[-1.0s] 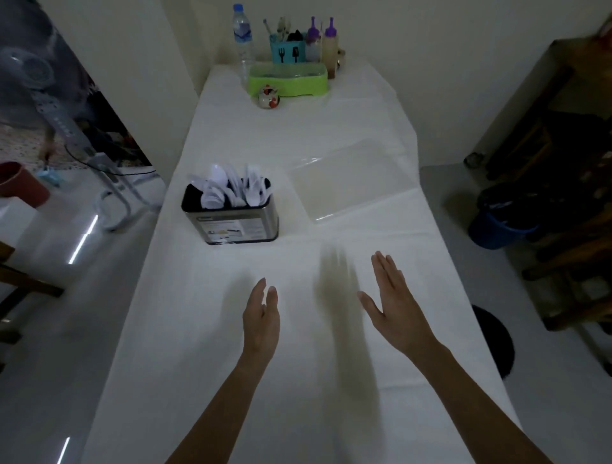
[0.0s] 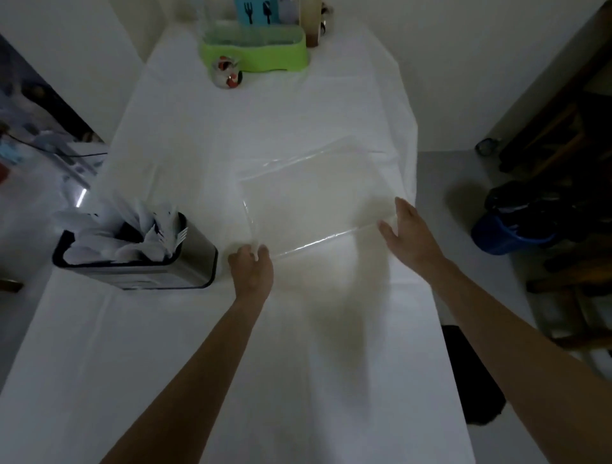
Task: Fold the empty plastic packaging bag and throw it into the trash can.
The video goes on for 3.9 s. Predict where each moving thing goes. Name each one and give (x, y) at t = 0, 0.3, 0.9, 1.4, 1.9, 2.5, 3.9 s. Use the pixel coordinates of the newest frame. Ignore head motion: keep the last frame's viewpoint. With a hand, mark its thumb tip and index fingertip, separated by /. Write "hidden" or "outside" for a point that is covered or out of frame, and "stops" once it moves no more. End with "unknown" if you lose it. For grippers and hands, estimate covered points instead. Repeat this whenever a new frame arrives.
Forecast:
clear plastic packaging bag: (318, 201) (312, 195) (323, 242) (360, 389) outside outside (495, 408)
left hand: (261, 249)/(257, 261) (274, 244)/(256, 243) (278, 262)/(269, 265) (323, 422)/(320, 415) outside (363, 457)/outside (455, 403)/(456, 400)
right hand: (379, 221)/(398, 200) (379, 193)/(395, 187) (395, 261)/(400, 265) (429, 457)/outside outside outside (516, 395)/(517, 401)

